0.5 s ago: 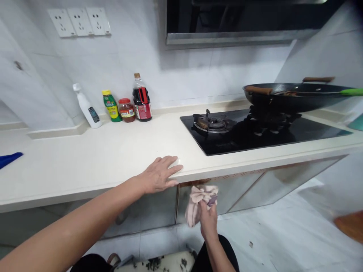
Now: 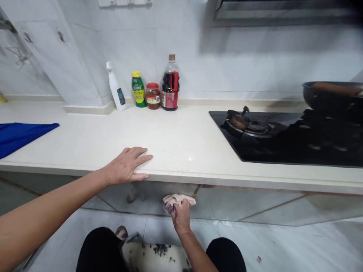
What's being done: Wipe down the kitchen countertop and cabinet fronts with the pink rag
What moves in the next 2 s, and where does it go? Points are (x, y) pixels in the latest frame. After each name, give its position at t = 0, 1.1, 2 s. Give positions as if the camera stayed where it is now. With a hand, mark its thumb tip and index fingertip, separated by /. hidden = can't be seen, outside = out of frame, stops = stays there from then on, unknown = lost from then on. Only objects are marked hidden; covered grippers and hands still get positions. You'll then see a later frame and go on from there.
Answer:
pink rag: (178, 202) (135, 192) (176, 219)
left hand: (147, 176)/(151, 158) (148, 172)/(150, 162) (139, 211)/(146, 201)
right hand: (173, 212)/(173, 206) (118, 204)/(112, 205) (178, 214)/(178, 206)

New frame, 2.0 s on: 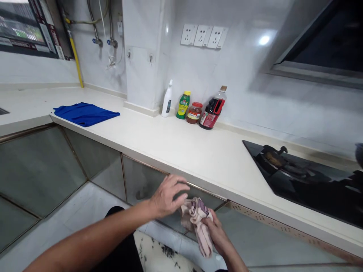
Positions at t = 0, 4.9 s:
pink rag: (197, 221) (183, 206)
left hand: (184, 195)/(188, 190) (173, 194)/(181, 199)
right hand: (202, 217)/(200, 212) (208, 170)/(208, 165)

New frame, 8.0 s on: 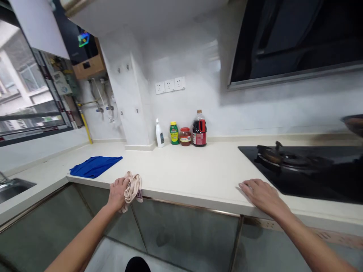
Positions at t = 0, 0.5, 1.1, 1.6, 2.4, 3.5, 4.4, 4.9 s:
pink rag: (132, 190) (242, 205) (177, 196) (151, 190) (213, 203) (207, 198) (206, 196) (204, 193)
left hand: (130, 188)/(131, 182) (236, 200)/(235, 196) (169, 190)/(173, 186) (148, 187)/(148, 182) (218, 212)/(220, 190) (199, 176)/(195, 175) (195, 171)/(196, 166) (187, 175)/(190, 168)
right hand: (242, 187)/(242, 185) (247, 178)/(242, 183) (247, 178)/(244, 185) (246, 176)/(242, 182) (218, 208)/(215, 186) (218, 195)/(213, 188) (222, 195)/(219, 195) (206, 190)/(205, 189)

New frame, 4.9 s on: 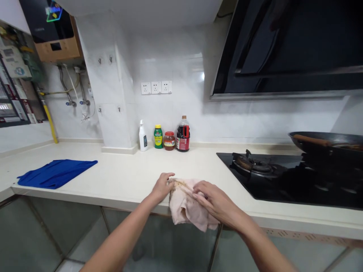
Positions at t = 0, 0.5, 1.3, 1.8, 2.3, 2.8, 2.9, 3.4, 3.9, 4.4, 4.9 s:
pink rag: (189, 205) (169, 199) (244, 192) (287, 188) (226, 201) (226, 186) (221, 177) (180, 161) (128, 176) (203, 171) (224, 197)
left hand: (171, 185)/(174, 177) (154, 180)/(154, 180) (157, 184)/(155, 184) (158, 185)/(155, 184) (158, 185)/(156, 184) (158, 187)/(157, 184) (158, 188)/(158, 185) (159, 186)/(159, 181) (149, 182)/(150, 179) (149, 180)/(150, 182) (153, 180)/(153, 181)
right hand: (193, 204)/(191, 202) (157, 212)/(153, 200) unknown

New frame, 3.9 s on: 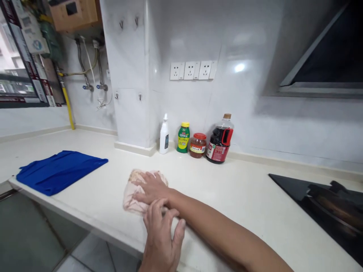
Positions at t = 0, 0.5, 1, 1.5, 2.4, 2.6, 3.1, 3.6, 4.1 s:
pink rag: (142, 191) (257, 204) outside outside outside outside outside outside outside
left hand: (177, 221)/(179, 215) (178, 216)/(177, 217) (185, 218)/(182, 215) (171, 207)/(170, 205) (177, 207)/(171, 207) (179, 208)/(173, 208) (177, 207)/(173, 211) (185, 214)/(179, 215) (183, 214)/(177, 213)
right hand: (133, 197)/(134, 182) (249, 195)/(249, 186) (287, 254)/(281, 228) outside/(167, 250) outside outside outside outside outside

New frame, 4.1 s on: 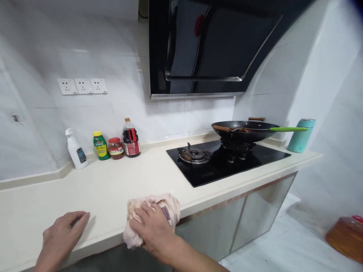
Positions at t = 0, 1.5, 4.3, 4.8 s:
pink rag: (152, 217) (112, 238) (42, 222) (71, 192)
left hand: (85, 214)/(86, 218) (80, 225)/(84, 212) (50, 213)/(37, 210) (85, 185)/(74, 184)
right hand: (135, 241)/(130, 223) outside/(87, 236) unknown

